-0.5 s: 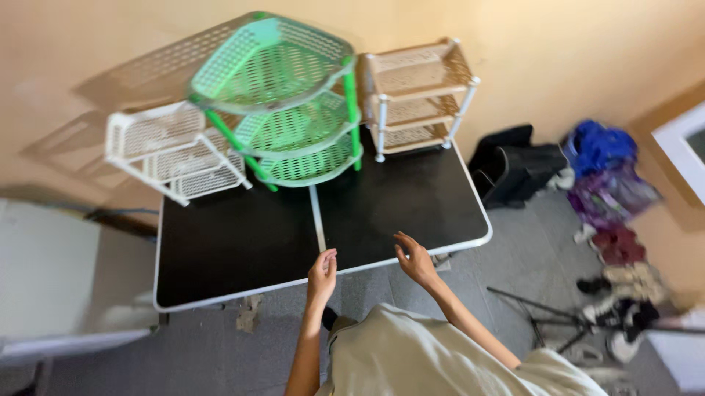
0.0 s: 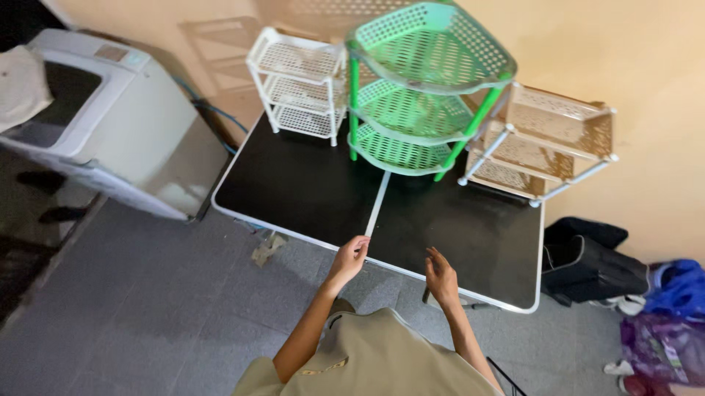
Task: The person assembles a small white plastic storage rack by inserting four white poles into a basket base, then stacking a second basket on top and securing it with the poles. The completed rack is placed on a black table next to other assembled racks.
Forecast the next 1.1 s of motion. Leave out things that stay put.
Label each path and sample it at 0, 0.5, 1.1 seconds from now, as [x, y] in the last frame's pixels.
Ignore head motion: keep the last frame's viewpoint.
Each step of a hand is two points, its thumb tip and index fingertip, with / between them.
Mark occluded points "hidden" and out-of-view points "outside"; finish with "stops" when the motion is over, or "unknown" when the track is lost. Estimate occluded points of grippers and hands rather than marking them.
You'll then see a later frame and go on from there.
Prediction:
left hand: [367, 244]/[369, 238] [369, 246]/[370, 239] [395, 209]/[390, 186]
right hand: [428, 259]/[429, 248] [424, 255]/[427, 243] [434, 220]/[444, 199]

